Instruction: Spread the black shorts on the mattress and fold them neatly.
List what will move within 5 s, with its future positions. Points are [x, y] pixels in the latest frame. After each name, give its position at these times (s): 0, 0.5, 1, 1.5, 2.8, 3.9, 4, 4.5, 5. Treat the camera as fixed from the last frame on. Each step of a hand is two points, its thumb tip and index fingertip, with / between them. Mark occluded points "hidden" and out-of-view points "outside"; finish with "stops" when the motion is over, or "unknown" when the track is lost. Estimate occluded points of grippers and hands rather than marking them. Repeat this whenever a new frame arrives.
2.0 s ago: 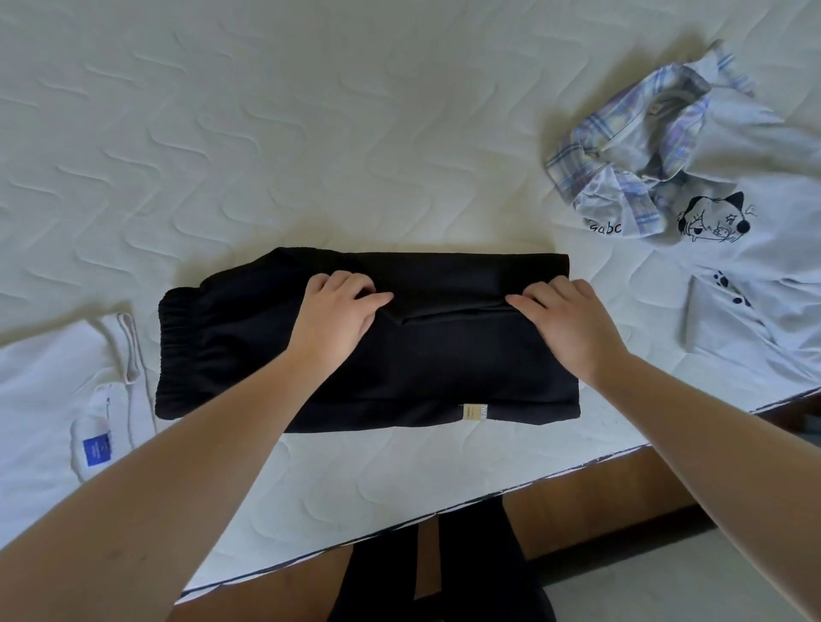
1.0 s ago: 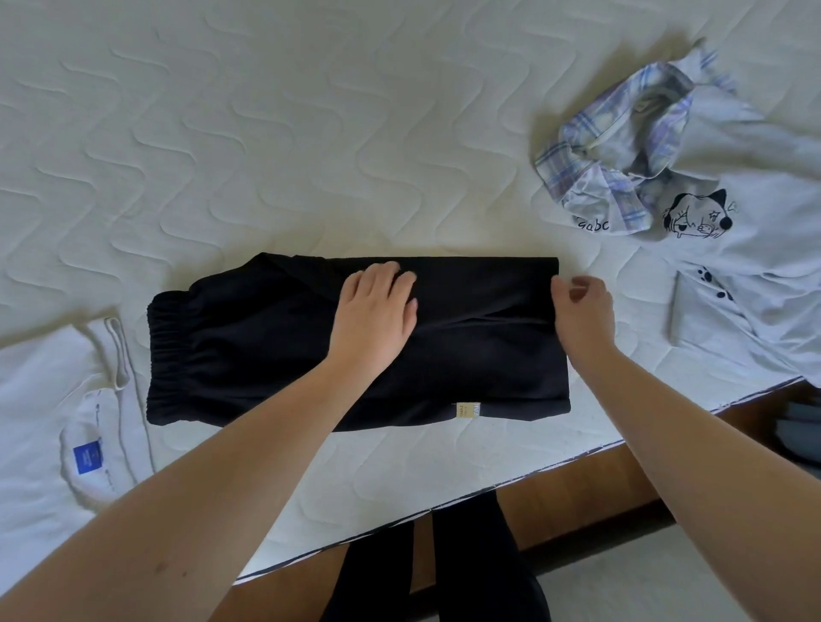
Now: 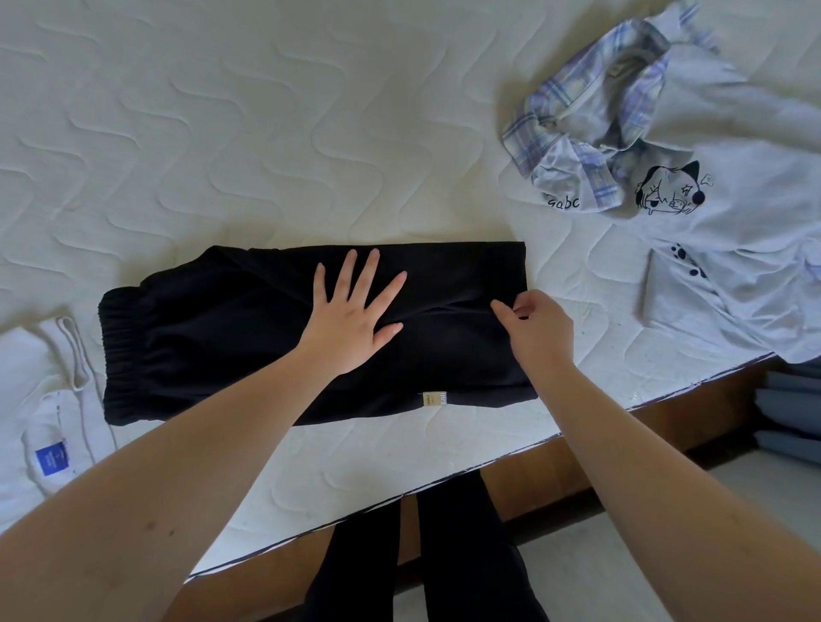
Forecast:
black shorts: [321, 333] [320, 333] [320, 334] [321, 335] [322, 334] [292, 331] [284, 334] [205, 377] [216, 357]
left hand: [397, 323]/[396, 271] [396, 322]/[400, 270] [382, 303]/[394, 272] [364, 320]/[385, 278] [357, 324]/[353, 314] [375, 357]/[384, 314] [358, 351]/[368, 311] [153, 338]/[178, 310] [122, 388]/[125, 364]
right hand: [497, 301]/[509, 309] [513, 279]/[531, 288] [507, 300]/[513, 307] [519, 289]/[527, 296] [504, 303]/[523, 306] [428, 275]/[436, 249] [399, 266]/[408, 242] [171, 311]/[182, 284] [114, 325]/[119, 322]

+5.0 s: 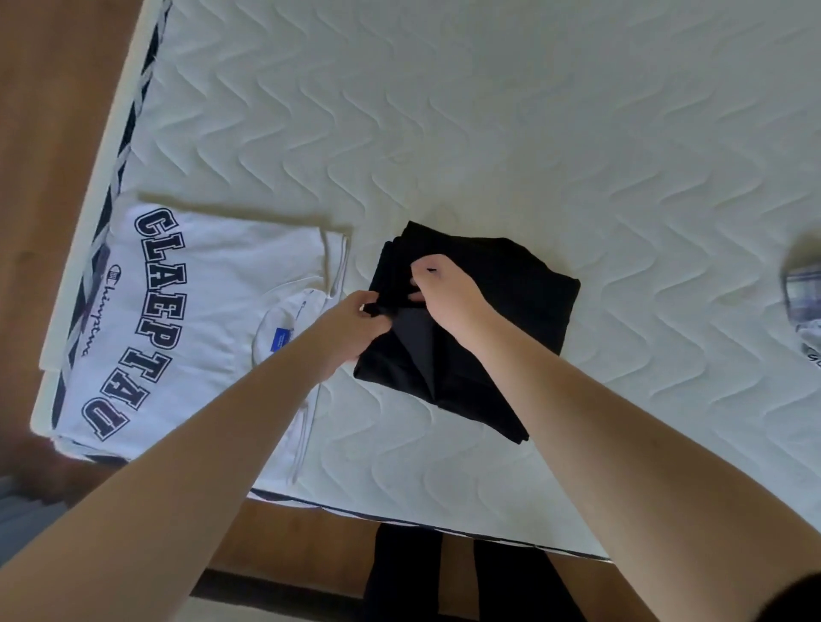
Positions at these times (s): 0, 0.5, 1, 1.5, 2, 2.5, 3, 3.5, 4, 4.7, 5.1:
black shorts: [468, 333] [463, 328] [460, 325] [457, 333] [460, 333] [517, 205] [458, 340] [441, 343] [449, 345] [446, 336] [443, 329]
left hand: [389, 318]/[386, 299] [403, 277]/[413, 305] [388, 319]/[372, 303] [433, 274]/[434, 233] [399, 290]/[413, 260] [398, 184]/[432, 147] [343, 365]/[373, 332] [396, 291]/[369, 259] [404, 319]/[394, 304] [426, 267]/[424, 230] [390, 385]/[375, 389]
right hand: [415, 266]/[409, 265] [485, 324]/[476, 312] [502, 332]/[477, 328] [530, 301]/[541, 284] [539, 312]/[539, 294] [631, 259]/[601, 215] [486, 473]/[475, 422] [504, 325]/[530, 284] [510, 335]/[526, 313] [504, 388]/[517, 385] [500, 381]/[510, 382]

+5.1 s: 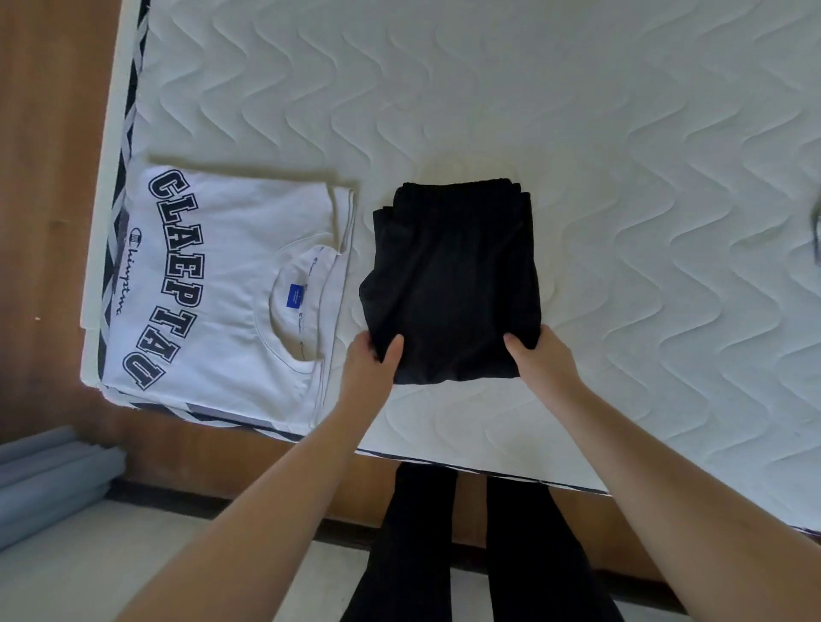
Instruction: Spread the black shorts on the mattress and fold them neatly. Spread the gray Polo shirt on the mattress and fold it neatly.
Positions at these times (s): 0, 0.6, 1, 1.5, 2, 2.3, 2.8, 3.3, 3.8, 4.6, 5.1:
black shorts: [452, 282] [441, 320] [447, 321] [448, 325] [444, 325] [447, 333] [445, 329] [444, 341] [443, 342] [439, 350] [439, 350]
left hand: [400, 337]/[386, 340] [382, 384]/[355, 357] [394, 330]/[372, 317] [403, 323]/[402, 328] [408, 304]/[392, 290] [402, 322]/[391, 302] [378, 381]/[368, 392] [371, 395]/[349, 362] [427, 349]/[417, 306] [608, 427]/[615, 172] unknown
right hand: [508, 331]/[518, 332] [479, 388]/[497, 388] [495, 360]/[515, 347] [515, 324]/[537, 306] [485, 269]/[501, 263] [498, 280]/[518, 270] [480, 375]/[503, 377] [474, 404]/[517, 395] [474, 337]/[477, 288] outside unknown

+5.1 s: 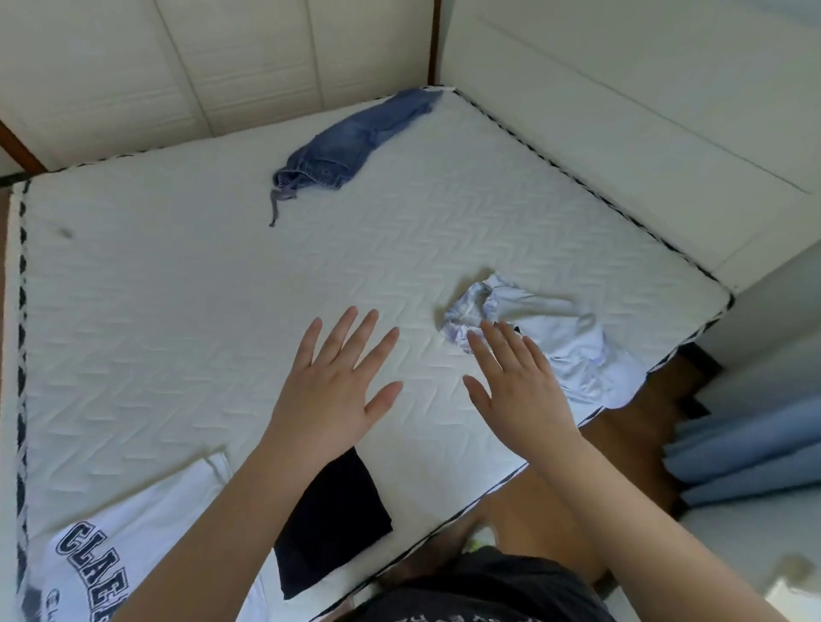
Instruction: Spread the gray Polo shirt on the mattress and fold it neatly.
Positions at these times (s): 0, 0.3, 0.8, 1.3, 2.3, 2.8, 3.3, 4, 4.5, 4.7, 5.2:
gray polo shirt with plaid collar: [558, 340] [558, 340] [558, 340] [558, 340] [558, 340] [538, 347] [547, 340] [581, 272] [597, 156] [591, 128] [557, 126]
left hand: [395, 378]/[387, 330] [472, 376]/[464, 326] [542, 355]/[525, 317] [502, 318]/[490, 292] [492, 309]/[476, 291] [456, 334]/[462, 319] [460, 323]/[461, 323] [548, 213]/[538, 212] [581, 90]/[572, 68] [561, 61]/[554, 54] [526, 1]/outside
right hand: [469, 375]/[477, 333] [540, 382]/[548, 338] [595, 362]/[597, 323] [560, 312]/[557, 279] [517, 275]/[503, 260] [495, 308]/[476, 299] [520, 296]/[515, 294] [576, 192]/[568, 199] [596, 56]/[593, 55] [591, 35]/[589, 30] [563, 85]/[557, 89]

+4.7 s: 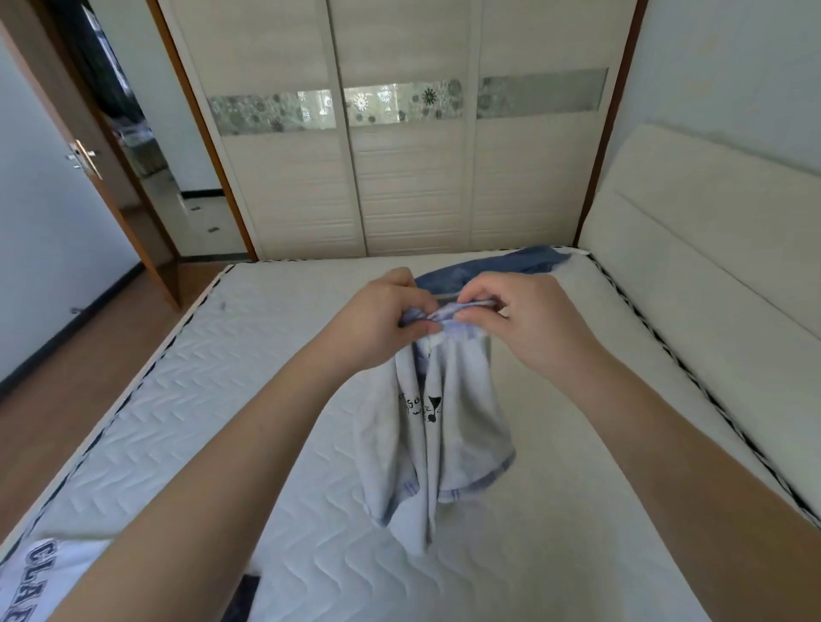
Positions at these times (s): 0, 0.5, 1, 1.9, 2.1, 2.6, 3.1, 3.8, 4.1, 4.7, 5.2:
gray polo shirt with plaid collar: [430, 417] [405, 395] [477, 407] [485, 376] [451, 438] [467, 406] [501, 447] [486, 456] [480, 447] [469, 465] [471, 479]
left hand: [434, 325]/[434, 315] [396, 266]/[407, 256] [420, 291]/[420, 257] [446, 376]/[462, 367] [448, 324]/[463, 318] [448, 308]/[452, 304] [501, 439]/[489, 375] [460, 380]/[474, 371] [420, 365]/[436, 355] [338, 394]/[361, 377] [327, 433]/[333, 437]
right hand: [455, 313]/[459, 305] [479, 338]/[484, 337] [477, 264]/[461, 269] [507, 241]/[497, 229] [490, 306]/[491, 287] [495, 430]/[490, 440] [500, 358]/[493, 369] [483, 438]/[487, 433] [515, 451]/[519, 457] [629, 509]/[625, 508] [624, 454]/[618, 453]

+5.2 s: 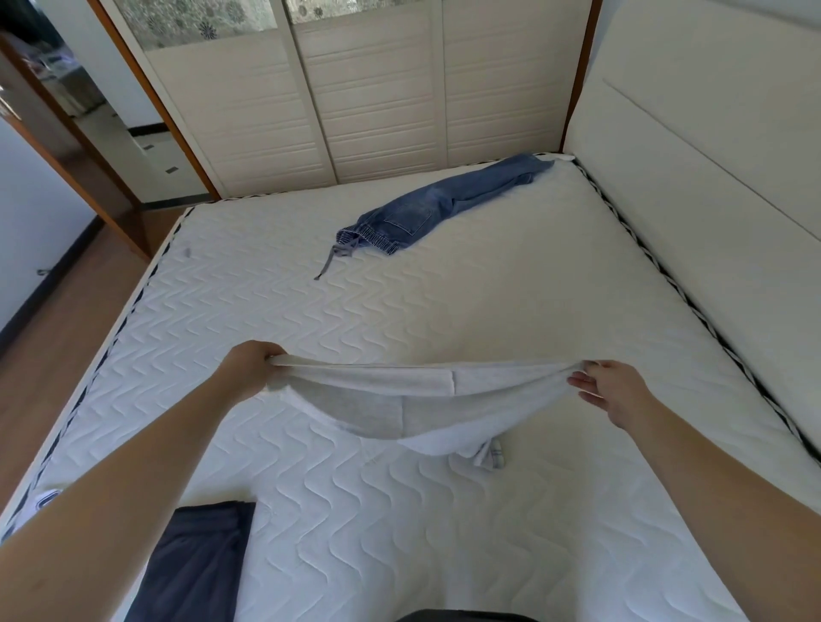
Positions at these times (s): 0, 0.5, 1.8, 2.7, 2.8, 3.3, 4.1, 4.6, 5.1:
gray polo shirt with plaid collar: [430, 404] [404, 432] [402, 506] [387, 485] [386, 484] [402, 464] [379, 278] [380, 226] [403, 231]
left hand: [279, 374]/[285, 377] [305, 414]/[333, 393] [376, 497]/[380, 526] [265, 489]/[280, 492] [274, 486]/[294, 492] [234, 480]/[249, 468] [161, 164]/[175, 153] [164, 122]/[176, 120] [243, 130]/[248, 126]
right hand: [586, 365]/[581, 364] [499, 416]/[499, 404] [412, 535]/[421, 512] [549, 462]/[527, 439] [553, 463]/[532, 439] [610, 481]/[593, 470] [604, 160]/[592, 139] [605, 104]/[595, 95] [570, 131]/[563, 121]

